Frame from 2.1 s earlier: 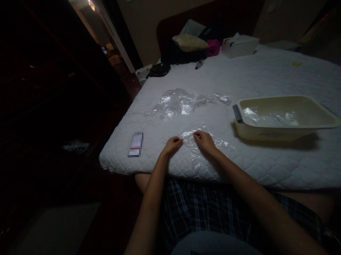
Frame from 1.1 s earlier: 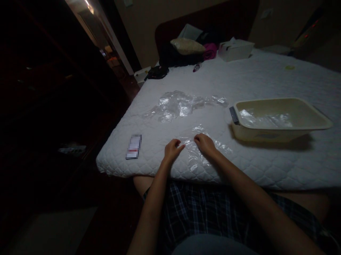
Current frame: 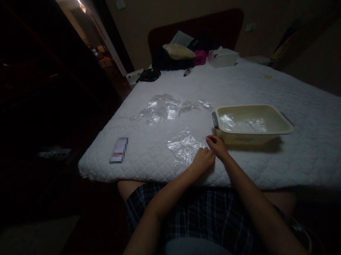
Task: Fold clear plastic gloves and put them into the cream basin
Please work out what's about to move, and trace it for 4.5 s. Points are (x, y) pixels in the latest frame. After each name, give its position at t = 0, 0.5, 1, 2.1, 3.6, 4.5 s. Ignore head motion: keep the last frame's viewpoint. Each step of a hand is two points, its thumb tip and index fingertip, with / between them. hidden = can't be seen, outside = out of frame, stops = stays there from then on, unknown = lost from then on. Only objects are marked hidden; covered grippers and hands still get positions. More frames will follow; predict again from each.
clear plastic glove: (188, 148) (186, 147) (191, 149) (190, 151) (182, 153) (183, 155)
left hand: (213, 158)/(212, 158) (208, 152)/(208, 153) (187, 142)/(188, 143) (187, 148)/(186, 144) (166, 142)/(166, 143) (167, 143)/(167, 141)
right hand: (207, 138)/(206, 138) (207, 139)/(206, 138) (200, 142)/(198, 140) (198, 150)/(198, 150) (189, 138)/(191, 140) (192, 140)/(191, 139)

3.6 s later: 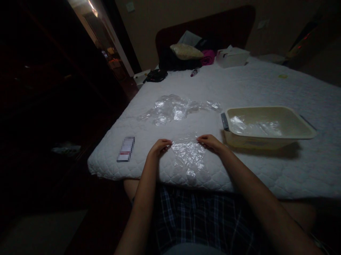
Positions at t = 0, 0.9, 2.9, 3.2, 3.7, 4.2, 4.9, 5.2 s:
right hand: (197, 140)/(198, 142) (199, 142)/(199, 141) (205, 147)/(208, 151) (202, 149)/(203, 148) (201, 143)/(203, 146) stops

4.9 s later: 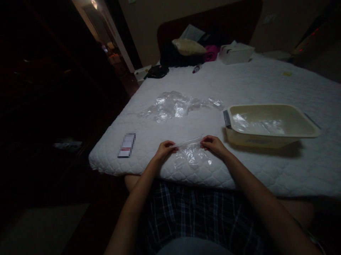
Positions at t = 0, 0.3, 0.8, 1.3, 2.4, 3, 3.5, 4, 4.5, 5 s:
left hand: (177, 146)/(174, 145) (176, 146)/(176, 144) (175, 151)/(179, 150) (175, 150)/(180, 148) (178, 141)/(176, 141) stops
right hand: (201, 143)/(203, 142) (202, 143)/(203, 143) (206, 147)/(205, 146) (206, 147)/(207, 147) (201, 135)/(201, 132) (200, 133)/(200, 135) (202, 143)/(204, 141) (200, 145)/(202, 144) (200, 146)/(199, 146) (200, 147)/(196, 147)

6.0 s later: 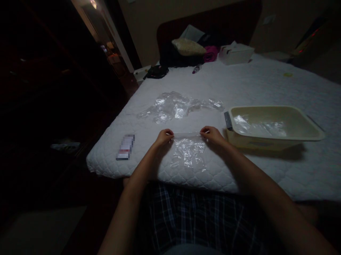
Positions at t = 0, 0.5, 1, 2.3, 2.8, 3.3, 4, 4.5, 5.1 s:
left hand: (175, 137)/(173, 135) (174, 146)/(176, 145) (173, 152)/(176, 153) (179, 145)/(181, 147) (172, 141)/(171, 139) (177, 137)/(178, 140) (179, 142)/(176, 142) (177, 141)/(176, 142) (179, 144)/(176, 138)
right hand: (200, 134)/(201, 134) (204, 141)/(202, 141) (207, 153)/(205, 154) (192, 148)/(191, 146) (203, 142)/(204, 140) (202, 145)/(203, 144) (199, 139)/(200, 142) (200, 146)/(200, 142) (201, 145)/(202, 144)

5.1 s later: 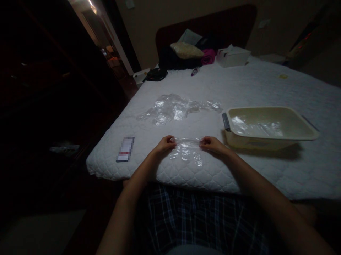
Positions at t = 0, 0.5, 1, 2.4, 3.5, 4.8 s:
clear plastic glove: (188, 151) (189, 153) (189, 158) (187, 159) (188, 159) (193, 159)
left hand: (178, 145)/(176, 139) (176, 148)/(176, 148) (172, 164)/(177, 161) unknown
right hand: (200, 146)/(202, 145) (203, 149)/(203, 149) (208, 160)/(202, 160) (195, 165)/(193, 150) (198, 165)/(193, 157) (204, 158)/(201, 152)

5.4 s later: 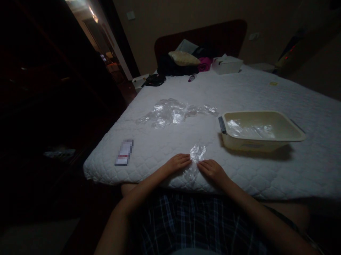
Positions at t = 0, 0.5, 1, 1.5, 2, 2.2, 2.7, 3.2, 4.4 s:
clear plastic glove: (195, 161) (196, 158) (199, 153) stops
left hand: (187, 165)/(192, 162) (189, 159)/(190, 158) (192, 155)/(192, 157) (193, 153)/(192, 155) (192, 154)/(192, 154) (193, 154)/(192, 154) (194, 153)/(192, 154) (192, 149)/(191, 153) (191, 158)/(197, 152)
right hand: (203, 169)/(197, 167) (203, 166)/(200, 162) (207, 160)/(206, 155) (199, 152)/(199, 148) (198, 148)/(200, 146) (200, 147)/(201, 145) (202, 151)/(199, 150) stops

